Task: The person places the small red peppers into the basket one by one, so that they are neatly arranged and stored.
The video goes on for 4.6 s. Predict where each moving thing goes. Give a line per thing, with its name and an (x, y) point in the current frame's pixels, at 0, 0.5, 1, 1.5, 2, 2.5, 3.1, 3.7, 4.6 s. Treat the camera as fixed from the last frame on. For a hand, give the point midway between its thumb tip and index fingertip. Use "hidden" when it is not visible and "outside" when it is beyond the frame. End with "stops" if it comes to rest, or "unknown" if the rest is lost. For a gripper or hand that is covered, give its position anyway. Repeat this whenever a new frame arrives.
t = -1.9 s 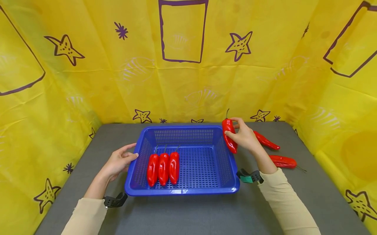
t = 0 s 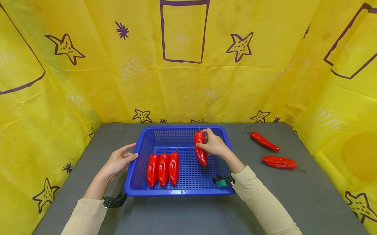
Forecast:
red pepper: (201, 148) (195, 151) (190, 157) (187, 160) (186, 164) (185, 166) stops
right hand: (197, 139) (192, 142) (188, 149) (185, 153) (184, 156) (182, 159) (181, 161) (183, 156) (183, 143)

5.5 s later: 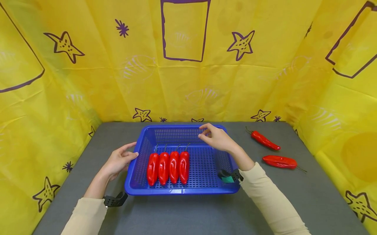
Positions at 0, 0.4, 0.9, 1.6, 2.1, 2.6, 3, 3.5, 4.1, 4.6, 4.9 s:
right hand: (197, 133) (205, 131) (219, 131) (243, 136) (264, 138) (283, 147) (295, 155) (298, 164) (295, 163) (292, 160) (290, 158)

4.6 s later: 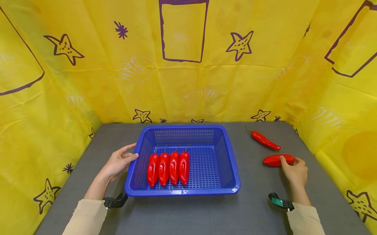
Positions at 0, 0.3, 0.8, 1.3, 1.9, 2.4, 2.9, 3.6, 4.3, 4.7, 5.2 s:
red pepper: (279, 161) (279, 160) (279, 162) (279, 164) (281, 167) (283, 168) (282, 168) (281, 167) (279, 168) (280, 168) (278, 162)
right hand: (292, 159) (290, 158) (289, 159) (287, 159) (285, 159) (285, 159) (286, 162) (282, 161) (280, 161) (281, 160) (279, 154)

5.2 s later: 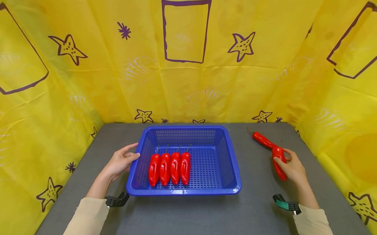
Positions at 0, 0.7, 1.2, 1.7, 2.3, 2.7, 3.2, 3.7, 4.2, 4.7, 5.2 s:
red pepper: (279, 163) (263, 152) (252, 143) (242, 137) (229, 137) (220, 139) (210, 145) (204, 150) (201, 155) (199, 160) (198, 163)
right hand: (280, 155) (262, 143) (252, 134) (241, 128) (227, 127) (219, 129) (209, 135) (202, 141) (200, 146) (196, 152) (195, 156)

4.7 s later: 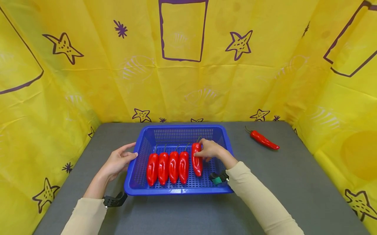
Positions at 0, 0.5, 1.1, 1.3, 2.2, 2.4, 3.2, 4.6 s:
red pepper: (197, 159) (196, 163) (196, 166) stops
right hand: (194, 151) (193, 155) (192, 159) (192, 159) (192, 160) (192, 160) (195, 147) (224, 120)

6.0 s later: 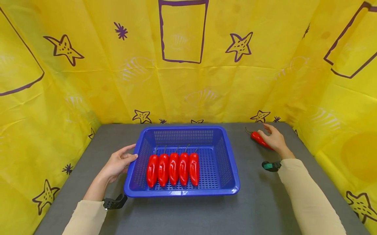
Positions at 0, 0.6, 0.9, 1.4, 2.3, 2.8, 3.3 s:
right hand: (261, 127) (268, 136) (268, 139) (264, 140) stops

